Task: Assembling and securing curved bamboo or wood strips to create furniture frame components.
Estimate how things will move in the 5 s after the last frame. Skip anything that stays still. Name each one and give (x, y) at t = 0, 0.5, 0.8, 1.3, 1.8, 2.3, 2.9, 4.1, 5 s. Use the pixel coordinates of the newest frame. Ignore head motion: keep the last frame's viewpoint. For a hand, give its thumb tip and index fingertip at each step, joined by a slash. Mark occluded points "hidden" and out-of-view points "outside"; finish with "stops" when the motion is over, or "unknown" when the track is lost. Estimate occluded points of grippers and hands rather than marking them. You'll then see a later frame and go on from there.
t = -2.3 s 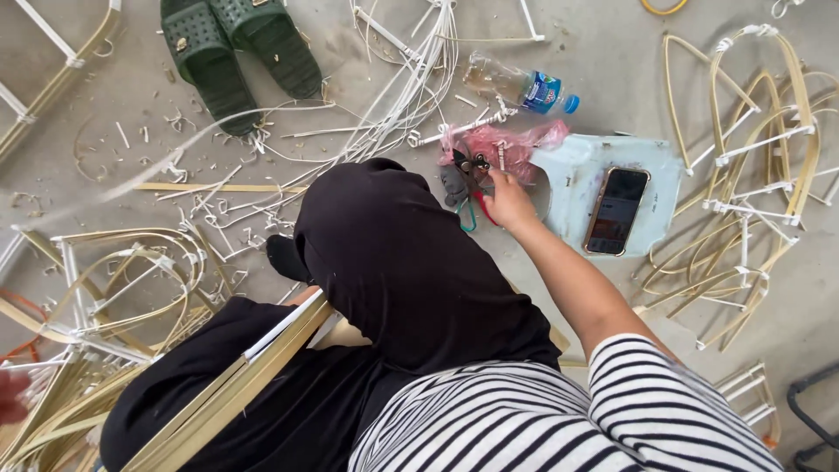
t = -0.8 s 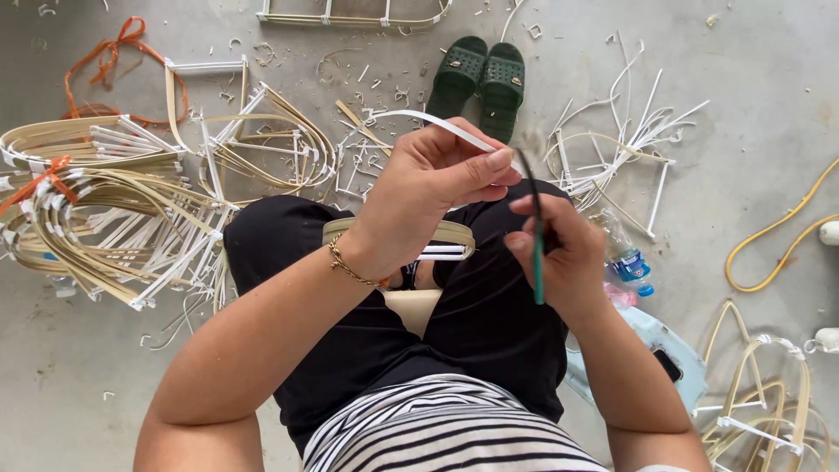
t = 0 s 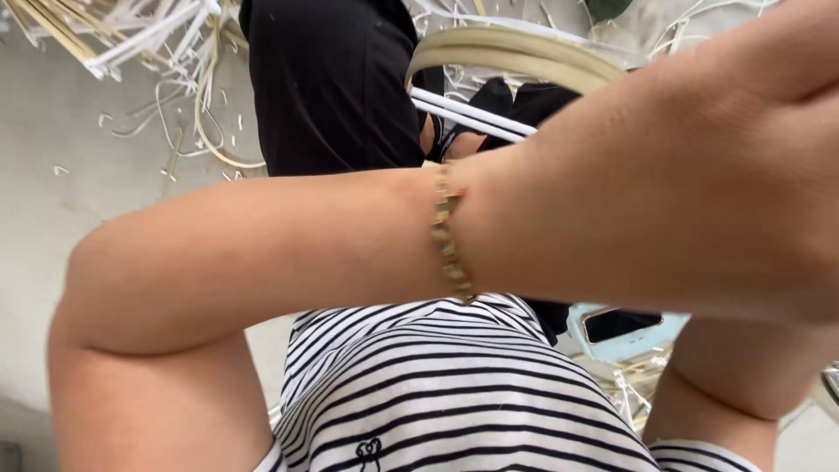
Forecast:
curved bamboo frame with white crossbars: (505, 72) (505, 72) (505, 72) (554, 167) (554, 173) (553, 168) (553, 182) (536, 193) (535, 185)
white binding strip: hidden hidden hidden outside (652, 220) (594, 202) (614, 57) (546, 179) (523, 249)

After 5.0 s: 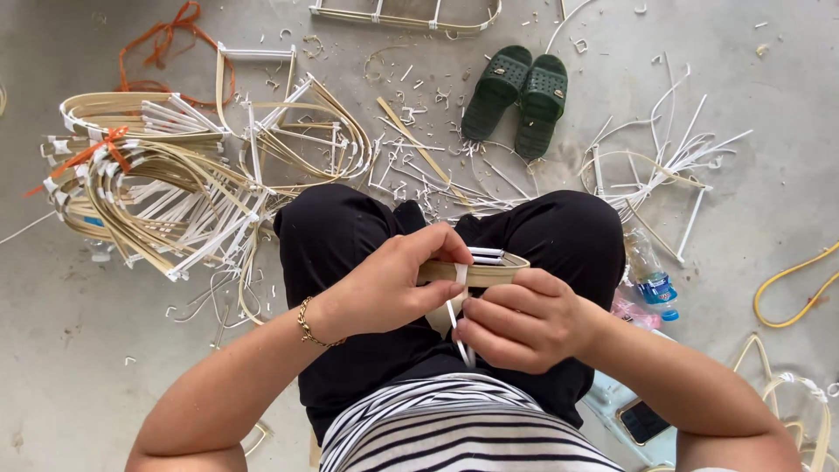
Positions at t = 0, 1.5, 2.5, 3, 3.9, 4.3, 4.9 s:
white binding strip: (458, 321) (462, 171) (473, 247) (475, 172) (443, 284) (312, 210) (400, 131)
left hand: (462, 284)/(461, 263) (464, 301)/(473, 269) (465, 300)/(476, 262) (460, 292)/(473, 262) (452, 298)/(449, 264) (444, 293)/(454, 266) (443, 289)/(454, 262)
right hand: (464, 322)/(462, 320) (474, 227)/(479, 236) (479, 225)/(479, 229) (509, 281)/(509, 280) (441, 253)/(450, 243) (408, 223)/(425, 225) (407, 209)/(423, 209)

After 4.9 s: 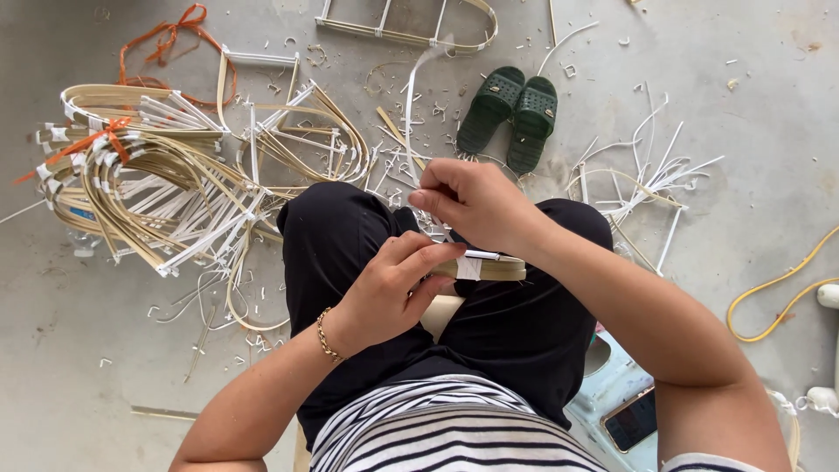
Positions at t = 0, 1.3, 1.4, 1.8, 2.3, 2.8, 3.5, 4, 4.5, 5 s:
white binding strip: (410, 125) (490, 348) (530, 342) (547, 267) (494, 250) (555, 298) (560, 321) (586, 239) (526, 194) (449, 168)
left hand: (446, 280)/(459, 253) (453, 270)/(472, 251) (455, 271)/(471, 252) (471, 286)/(473, 250) (461, 279)/(465, 256) (474, 290)/(479, 256) (486, 286)/(470, 247) (495, 291)/(463, 251) (490, 287)/(463, 248) (467, 258)/(445, 228)
right hand: (414, 200)/(429, 201) (469, 316)/(484, 313) (488, 297)/(502, 298) (504, 225)/(502, 231) (510, 243)/(522, 242) (530, 245)/(537, 239) (532, 234)/(516, 208) (489, 247)/(488, 231) (483, 253)/(479, 237) (472, 296)/(463, 284)

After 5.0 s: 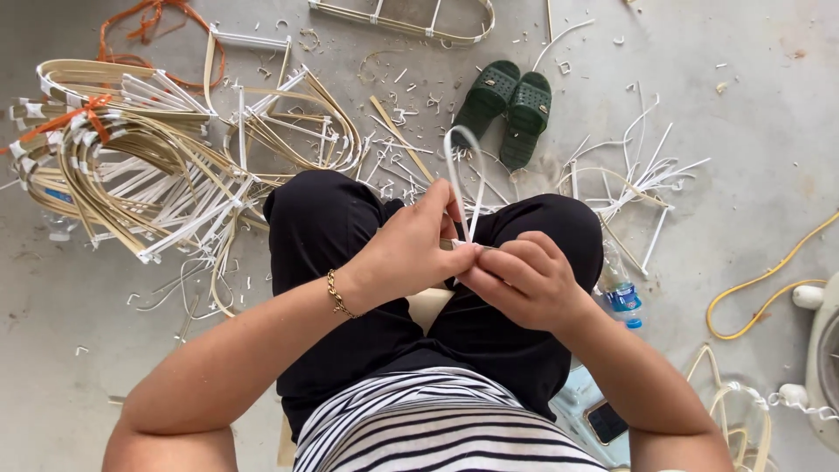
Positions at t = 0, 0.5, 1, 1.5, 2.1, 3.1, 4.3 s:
curved bamboo frame with white crossbars: (464, 250) (475, 253) (485, 213) (497, 252) (493, 232) (515, 182) (539, 202)
white binding strip: (461, 157) (476, 345) (618, 247) (616, 349) (664, 326) (462, 171) (474, 196)
left hand: (473, 250)/(452, 218) (476, 243)/(466, 213) (502, 274)/(480, 238) (484, 267)/(505, 231) (481, 224)/(523, 208) (436, 200)/(443, 196) (433, 203)/(439, 198)
right hand: (475, 288)/(468, 276) (494, 272)/(507, 267) (535, 225)/(535, 225) (533, 274)/(528, 253) (565, 264)/(543, 248) (456, 197)/(461, 187) (437, 210)/(435, 201)

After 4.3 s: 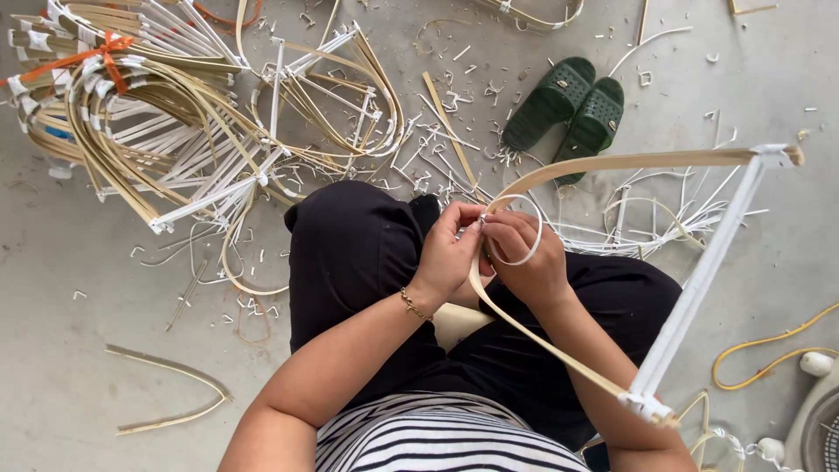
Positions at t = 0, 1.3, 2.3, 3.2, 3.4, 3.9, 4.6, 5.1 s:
curved bamboo frame with white crossbars: (603, 249) (564, 219) (538, 230) (544, 202) (537, 209) (448, 190) (495, 250) (443, 262)
white binding strip: (531, 229) (480, 220) (521, 214) (488, 203) (497, 211) (524, 208) (502, 204) (535, 234)
left hand: (479, 222)/(486, 216) (472, 221)/(482, 214) (497, 230)/(506, 223) (482, 209)/(494, 203) (482, 210)/(494, 204) (497, 215)/(510, 209) (508, 220)/(517, 223) (508, 239)/(523, 227)
right hand: (485, 234)/(486, 228) (601, 198)/(592, 185) (559, 217)/(565, 208) (512, 201)/(529, 204) (518, 199)/(531, 209) (541, 193)/(547, 193) (514, 228)/(512, 216) (625, 271)/(639, 235)

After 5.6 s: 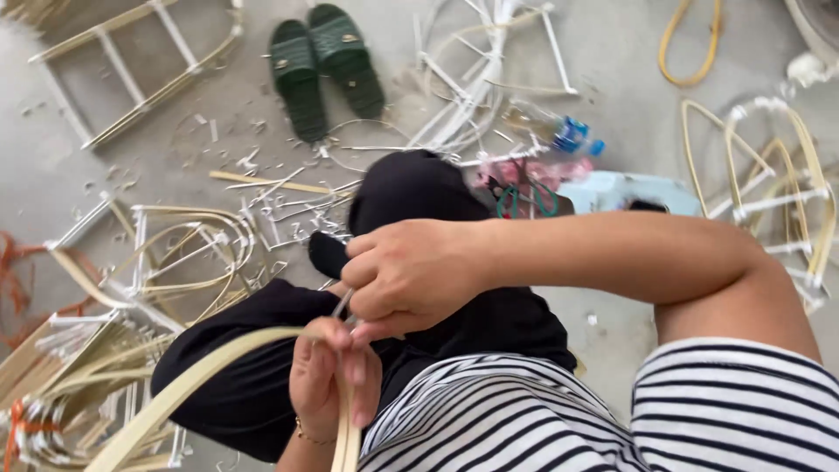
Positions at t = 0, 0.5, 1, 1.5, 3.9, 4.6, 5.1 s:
curved bamboo frame with white crossbars: (282, 361) (360, 160) (383, 124) (413, 144) (160, 272) (270, 111) (253, 124)
white binding strip: (343, 304) (442, 180) (459, 134) (499, 147) hidden (361, 127) (327, 127)
green-handled scissors: (522, 194) (522, 194) (537, 200) (512, 198) (504, 222) (497, 216) (500, 196)
left hand: (315, 343)/(343, 334) (377, 191)/(400, 166) (424, 115)/(457, 110) (464, 117)/(497, 125) (105, 218)/(118, 233) (310, 111)/(313, 111) (307, 121)/(312, 124)
right hand: (364, 331)/(378, 299) (513, 186)/(539, 153) (524, 212)/(535, 190) (496, 220)/(508, 173) (503, 194)/(508, 183) (503, 240)/(508, 200) (490, 200)/(497, 169)

